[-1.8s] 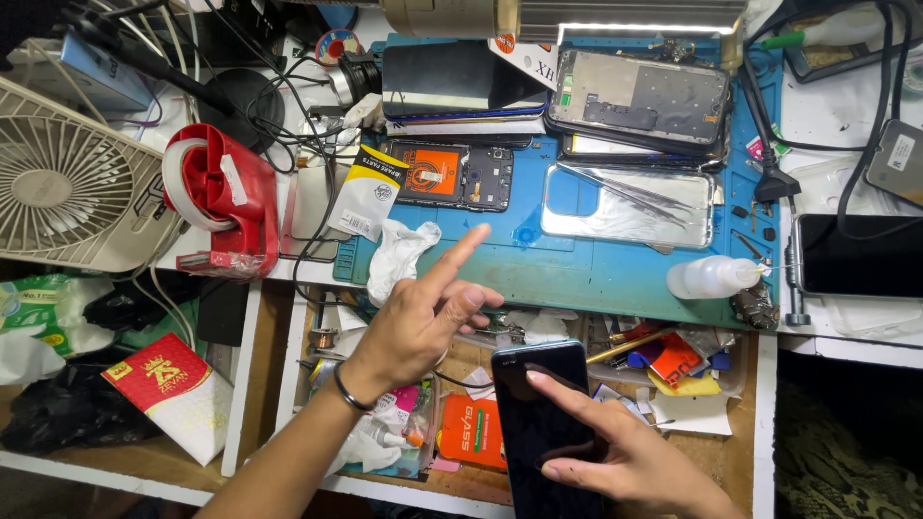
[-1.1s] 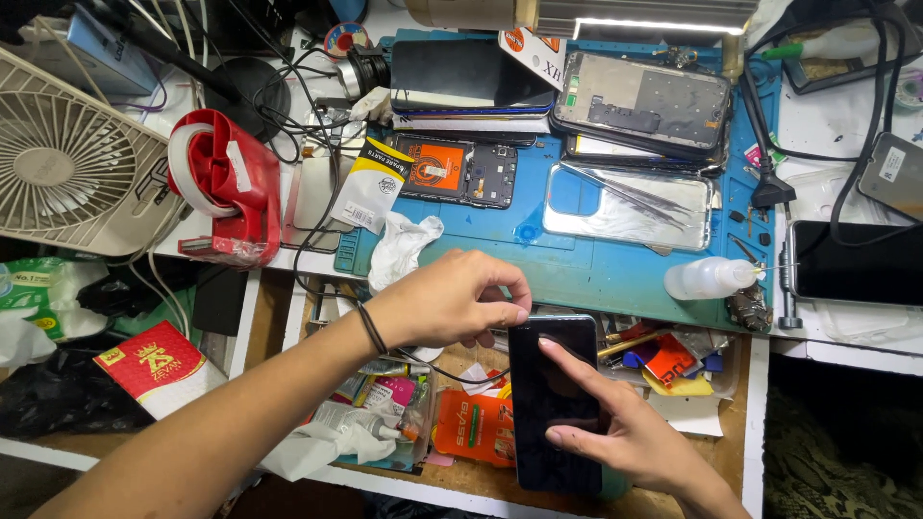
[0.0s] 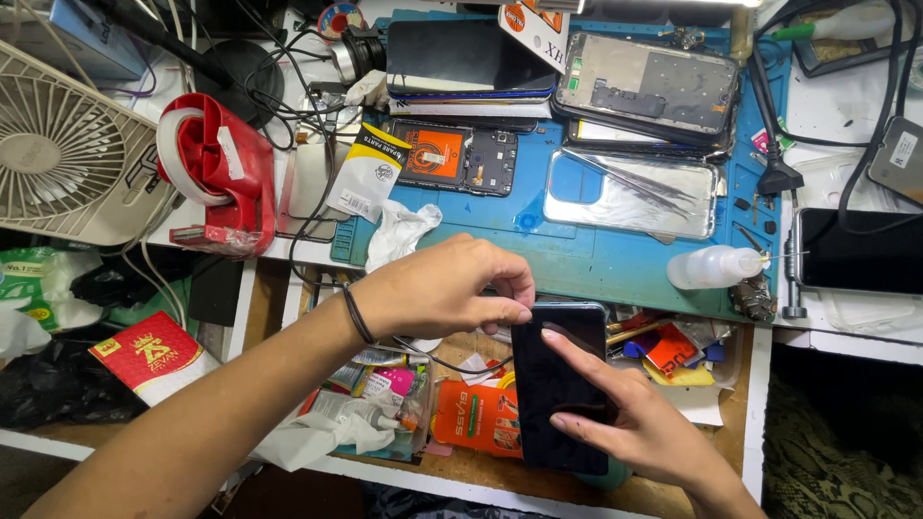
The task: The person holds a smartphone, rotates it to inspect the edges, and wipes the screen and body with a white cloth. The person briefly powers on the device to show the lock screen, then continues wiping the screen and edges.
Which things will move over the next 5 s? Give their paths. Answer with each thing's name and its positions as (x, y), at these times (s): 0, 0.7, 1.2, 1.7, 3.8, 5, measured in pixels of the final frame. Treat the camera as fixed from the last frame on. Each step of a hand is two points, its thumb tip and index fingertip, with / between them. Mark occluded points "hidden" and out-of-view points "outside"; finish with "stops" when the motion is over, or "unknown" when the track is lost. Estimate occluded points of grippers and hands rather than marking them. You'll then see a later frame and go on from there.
black smartphone: (560, 386) (559, 388) (570, 388) (572, 390) (589, 352) (553, 338)
left hand: (529, 317)/(515, 319) (530, 325)/(517, 316) (543, 318)/(529, 321) (548, 308)/(531, 319) (525, 273)/(565, 268) (183, 210)/(195, 218)
right hand: (555, 424)/(548, 333) (555, 426)/(544, 337) (568, 426)/(557, 342) (568, 424)/(557, 341) (572, 351)/(553, 347) (545, 382)/(547, 258)

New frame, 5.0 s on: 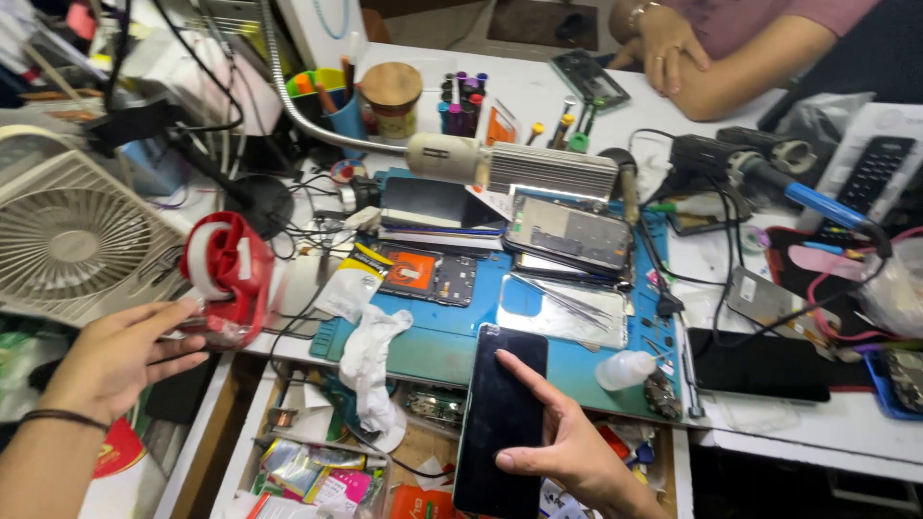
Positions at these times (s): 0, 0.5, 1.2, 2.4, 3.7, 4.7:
black smartphone: (502, 421) (510, 417) (518, 411) (507, 430) (505, 455) (513, 451)
left hand: (193, 304)/(199, 311) (181, 323)/(173, 330) (161, 329)/(174, 330) (209, 345)/(176, 312) (503, 366)/(513, 320) (520, 366)/(513, 365)
right hand: (495, 456)/(498, 356) (503, 454)/(505, 352) (515, 448)/(516, 349) (499, 477)/(494, 376) (499, 511)/(475, 428) (507, 503)/(483, 414)

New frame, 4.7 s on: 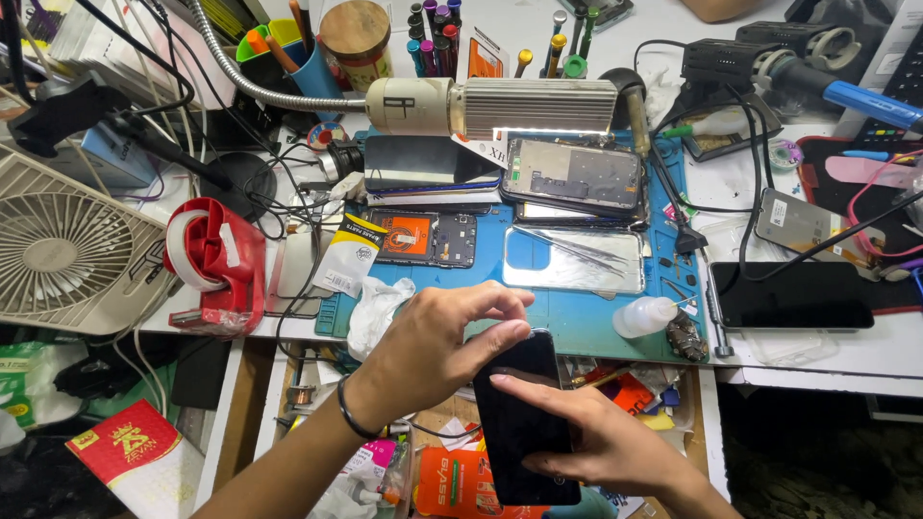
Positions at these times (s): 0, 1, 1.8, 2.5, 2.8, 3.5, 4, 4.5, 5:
black smartphone: (525, 418) (520, 420) (517, 431) (507, 439) (497, 445) (514, 453) (506, 448) (538, 363) (555, 343)
left hand: (522, 331)/(516, 330) (527, 350)/(520, 342) (529, 341)/(521, 350) (510, 387)/(501, 394) (493, 422)/(490, 428) (470, 347)/(483, 326) (512, 391)/(540, 341) (422, 366)/(399, 300) (491, 380)/(486, 359)
right hand: (525, 467)/(492, 380) (520, 465)/(487, 389) (528, 475)/(495, 404) (531, 475)/(485, 448) (538, 469)/(473, 457) (529, 486)/(485, 459) (523, 475)/(487, 446) (529, 391)/(534, 318) (531, 365)/(597, 315)

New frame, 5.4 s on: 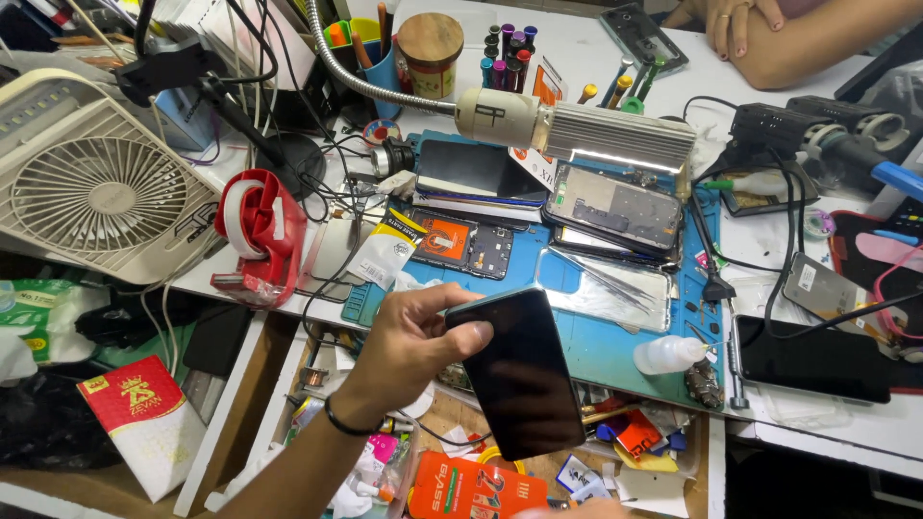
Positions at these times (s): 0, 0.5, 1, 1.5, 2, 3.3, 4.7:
black smartphone: (519, 373) (531, 417) (544, 382) (541, 372) (545, 364) (550, 365) (556, 364)
left hand: (498, 331)/(500, 313) (519, 340)/(531, 334) (537, 312)/(531, 320) (533, 305)/(537, 290) (553, 373)/(533, 243) (526, 300)/(487, 208) (557, 456)/(530, 281)
right hand: (532, 388)/(522, 402) (587, 391)/(494, 372) (619, 360)/(504, 346) (581, 349)/(506, 330) (592, 341)/(514, 334) (600, 347)/(518, 331) (601, 349)/(529, 332)

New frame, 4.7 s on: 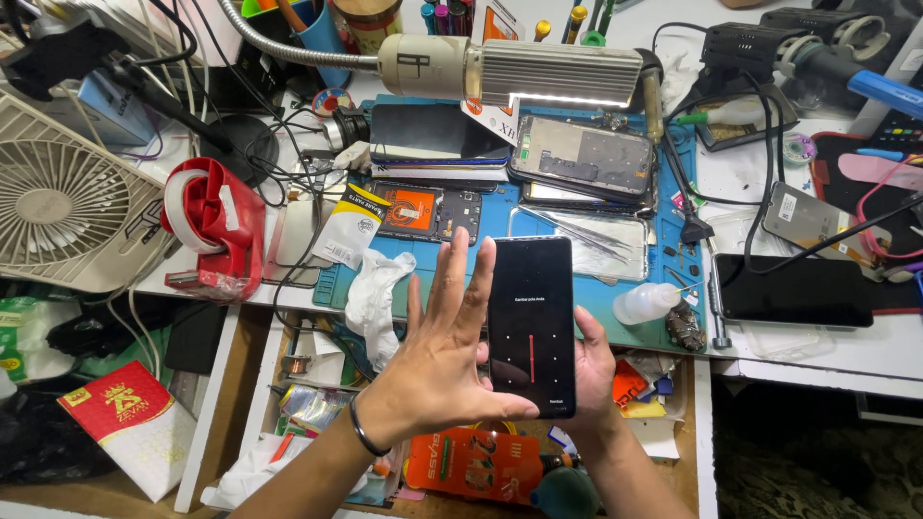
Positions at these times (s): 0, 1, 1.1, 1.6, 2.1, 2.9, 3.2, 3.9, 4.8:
black smartphone: (531, 327) (530, 373) (531, 377) (518, 389) (515, 399) (520, 386) (523, 385) (517, 372) (519, 366)
crumpled white cloth: (376, 300) (376, 300) (376, 300) (376, 300) (376, 300) (484, 286) (491, 290) (421, 261) (425, 240)
left hand: (535, 419)/(488, 245) (507, 332)/(489, 237) (504, 343)/(470, 238) (496, 341)/(423, 240) (493, 341)/(441, 245) (484, 308)/(489, 299) (484, 318)/(502, 308) (411, 272)/(418, 241) (470, 322)/(475, 284)
right hand: (575, 307)/(500, 297) (568, 371)/(543, 321) (566, 377)/(544, 331) (537, 357)/(557, 302) (520, 384)/(507, 329) (515, 362)/(502, 319) (516, 360)/(501, 320) (517, 360)/(499, 331) (520, 366)/(499, 342)

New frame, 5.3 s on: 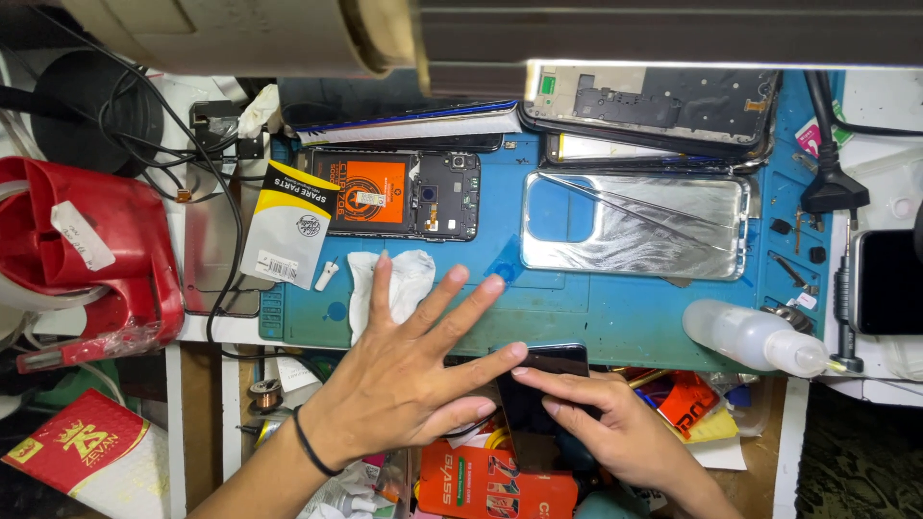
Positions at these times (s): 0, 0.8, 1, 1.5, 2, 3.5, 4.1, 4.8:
black smartphone: (548, 408) (550, 418) (547, 420) (549, 414) (553, 411) (549, 410) (553, 412) (558, 423)
crumpled white cloth: (391, 291) (391, 291) (400, 349) (457, 334) (476, 335) (473, 329) (483, 325) (560, 308)
left hand: (495, 405)/(526, 345) (482, 324)/(455, 289) (407, 302)/(409, 286) (473, 360)/(474, 343) (481, 362)/(498, 351) (471, 364)/(493, 352) (476, 353)/(503, 348) (554, 357)/(578, 337)

